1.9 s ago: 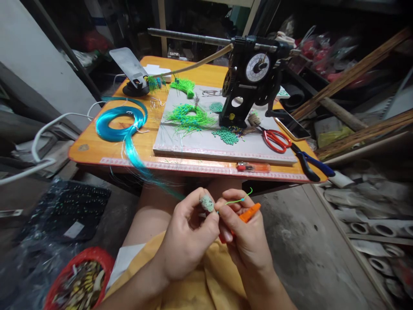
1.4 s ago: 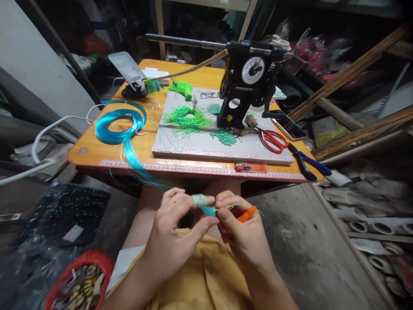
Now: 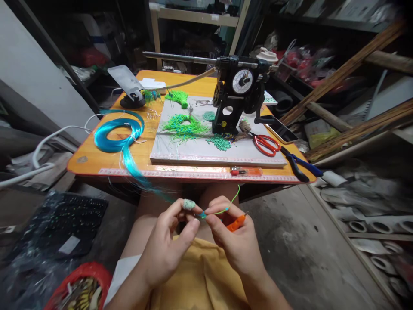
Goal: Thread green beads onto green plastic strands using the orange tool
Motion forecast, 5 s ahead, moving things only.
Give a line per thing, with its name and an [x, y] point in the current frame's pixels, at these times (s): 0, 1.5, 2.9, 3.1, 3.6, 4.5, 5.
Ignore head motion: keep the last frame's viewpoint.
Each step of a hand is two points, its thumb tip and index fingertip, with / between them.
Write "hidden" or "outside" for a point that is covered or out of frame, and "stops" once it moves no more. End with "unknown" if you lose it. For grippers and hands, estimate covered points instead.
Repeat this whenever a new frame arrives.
orange-handled hook tool: [235, 225] [250, 224] [233, 224] [231, 226] [230, 226] [224, 147] [218, 145]
green plastic strand: [225, 209] [230, 209] [235, 208] [231, 212] [232, 211] [190, 198] [191, 202]
left hand: [198, 216]/[201, 218] [201, 223]/[200, 227] [197, 220]/[194, 219] [198, 221]/[195, 219] [193, 218]/[191, 213] [191, 200]/[186, 195] [194, 201]/[188, 202]
right hand: [206, 214]/[205, 219] [228, 207]/[218, 206] [206, 210]/[204, 219] [204, 211]/[203, 221] [201, 213]/[203, 223] [218, 146]/[211, 146] [211, 145]/[207, 149]

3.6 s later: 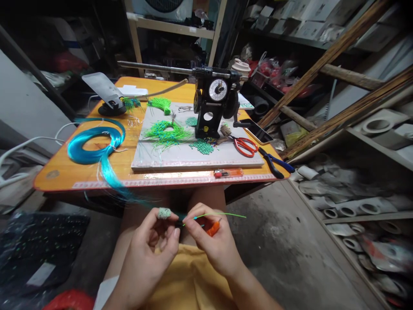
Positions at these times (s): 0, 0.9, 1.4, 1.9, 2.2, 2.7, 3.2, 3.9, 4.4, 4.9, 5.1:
orange-handled hook tool: [212, 229] [206, 152] [201, 150] [215, 158] [211, 157] [218, 203] [220, 216] [218, 218] [222, 214] [213, 218] [213, 217]
green plastic strand: [214, 214] [173, 206] [174, 209] [175, 207] [177, 208] [179, 212] [183, 220] [185, 220] [187, 217] [179, 217] [180, 219]
small green bead: hidden hidden hidden hidden [197, 156] [189, 203] [189, 216] [186, 220] hidden hidden hidden
left hand: [177, 226]/[175, 221] [174, 208]/[170, 203] [177, 209]/[172, 209] [178, 207]/[172, 209] [179, 206]/[173, 210] [179, 210]/[171, 221] [181, 221]/[171, 229] [185, 216]/[180, 224] [182, 216]/[185, 217] [180, 215]/[176, 211] [181, 216]/[176, 217]
right hand: [184, 219]/[187, 230] [200, 151]/[194, 151] [193, 151]/[191, 154] [204, 157]/[202, 160] [200, 157]/[198, 159] [189, 203]/[194, 199] [188, 217]/[201, 208] [185, 220]/[186, 210] [203, 213]/[202, 217] [186, 218]/[195, 213] [185, 218]/[196, 212]

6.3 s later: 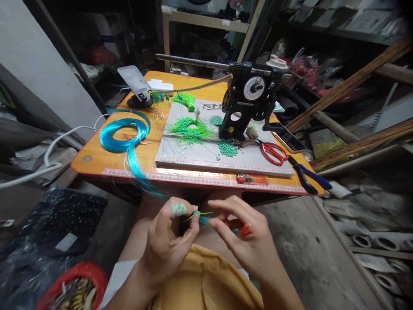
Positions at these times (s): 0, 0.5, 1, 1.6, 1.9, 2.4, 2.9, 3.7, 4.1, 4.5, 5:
orange-handled hook tool: [245, 230] [246, 250] [241, 237] [247, 232] [241, 236] [224, 240] [225, 243] [206, 220] [222, 230] [223, 231] [213, 225]
green plastic strand: [201, 214] [207, 214] [209, 209] [208, 214] [208, 218] [199, 213] [199, 213] [199, 213] [196, 216] stops
left hand: [193, 218]/[192, 211] [202, 214]/[203, 213] [206, 219]/[211, 217] [204, 217]/[204, 223] [206, 217]/[201, 224] [200, 207]/[192, 214] [198, 207]/[191, 214] [199, 212]/[192, 214] [195, 215]/[193, 218] [195, 218]/[194, 223] [197, 215]/[195, 220]
right hand: [215, 217]/[211, 210] [230, 216]/[218, 207] [215, 222]/[209, 222] [218, 218]/[214, 220] [212, 222]/[211, 229] [191, 236]/[193, 245] [194, 238]/[195, 251] [206, 224]/[193, 224] [210, 228]/[195, 218] [213, 231]/[198, 222] [222, 228]/[199, 220]

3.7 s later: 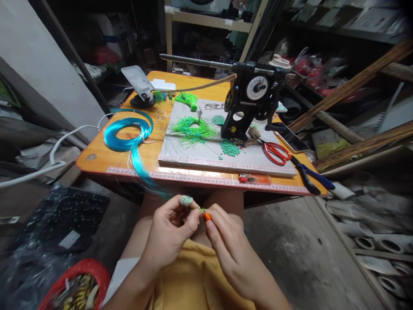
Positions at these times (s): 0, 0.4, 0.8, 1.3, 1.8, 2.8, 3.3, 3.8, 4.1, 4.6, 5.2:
orange-handled hook tool: [208, 219] [224, 229] [226, 230] [216, 223] [207, 217] [230, 227] [269, 217] [305, 208] [249, 234] [248, 233] [239, 236]
green plastic strand: [201, 212] [199, 215] [201, 217] [199, 215] [200, 207] [203, 213] [198, 201] [209, 205] [211, 209] stops
blue and black pliers: [308, 173] [308, 173] [308, 173] [308, 173] [308, 173] [308, 173] [295, 187] [284, 199] [236, 226] [235, 225] [228, 225]
left hand: [202, 211]/[195, 213] [198, 214]/[195, 216] [198, 217]/[197, 222] [200, 214]/[197, 218] [198, 208]/[195, 215] [198, 214]/[192, 223] [191, 202]/[184, 213] [202, 207]/[194, 222] [203, 210]/[196, 227] [202, 213]/[196, 228] [203, 222]/[204, 245]
right hand: [209, 223]/[196, 223] [213, 226]/[198, 216] [216, 230]/[201, 220] [225, 227]/[201, 218] [207, 221]/[198, 216] [219, 226]/[207, 216] unknown

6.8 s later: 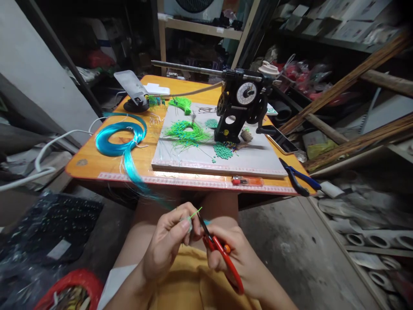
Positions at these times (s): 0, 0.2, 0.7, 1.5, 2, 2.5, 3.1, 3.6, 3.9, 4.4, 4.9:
orange-handled hook tool: [226, 248] [226, 248] [274, 180] [252, 225] hidden hidden hidden [251, 196] [232, 246] [235, 239] [226, 242]
green plastic strand: [195, 214] [197, 215] [198, 208] [198, 207] [202, 217] [203, 217] [202, 217] [201, 219] [200, 228] [204, 224] [203, 225]
red-handled scissors: [216, 247] [216, 248] [266, 177] [265, 156] stops
orange lighter: [247, 181] [247, 181] [247, 181] [242, 213] [217, 223] [217, 224] [219, 223] [249, 182] stops
left hand: [191, 218]/[197, 242] [193, 219]/[199, 241] [193, 213]/[195, 239] [196, 212]/[194, 236] [201, 224]/[197, 247] [202, 224]/[198, 247] [200, 223]/[196, 247] [200, 223]/[193, 248] [209, 230]/[199, 253] [200, 221]/[198, 224] [200, 223]/[196, 229]
right hand: [200, 259]/[201, 252] [199, 250]/[202, 252] [260, 178]/[256, 162] [235, 214]/[225, 212] [214, 201]/[205, 231] [212, 202]/[203, 232] [222, 199]/[202, 223] [248, 188]/[236, 175] [222, 230]/[204, 224] [215, 227]/[212, 230] [214, 230]/[207, 231]

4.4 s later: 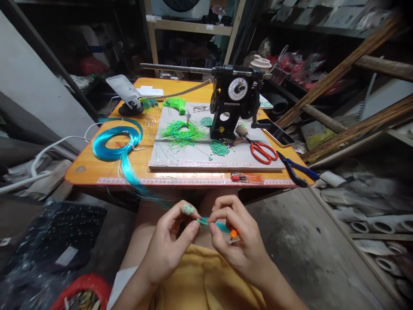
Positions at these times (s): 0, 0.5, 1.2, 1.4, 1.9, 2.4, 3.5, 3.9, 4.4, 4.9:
orange-handled hook tool: [234, 234] [225, 237] [225, 235] [220, 238] [221, 239] [206, 230] [235, 139] [240, 205] [232, 219] [228, 221]
green plastic strand: [203, 221] [202, 223] [202, 220] [199, 225] [200, 225] [189, 221] hidden hidden hidden hidden
left hand: [198, 219]/[197, 222] [199, 221]/[196, 227] [198, 222]/[199, 222] [194, 224]/[192, 232] [196, 223]/[193, 231] [183, 217]/[180, 223] [173, 228]/[174, 229] [173, 220]/[162, 228] [170, 225]/[167, 224] [155, 210]/[149, 210]
right hand: [214, 224]/[210, 227] [213, 227]/[206, 228] [214, 226]/[208, 230] [210, 229]/[204, 231] [209, 230]/[204, 230] [198, 226]/[190, 224] [212, 135]/[210, 130] [218, 194]/[217, 194] [214, 208]/[210, 209] [210, 212]/[206, 213]

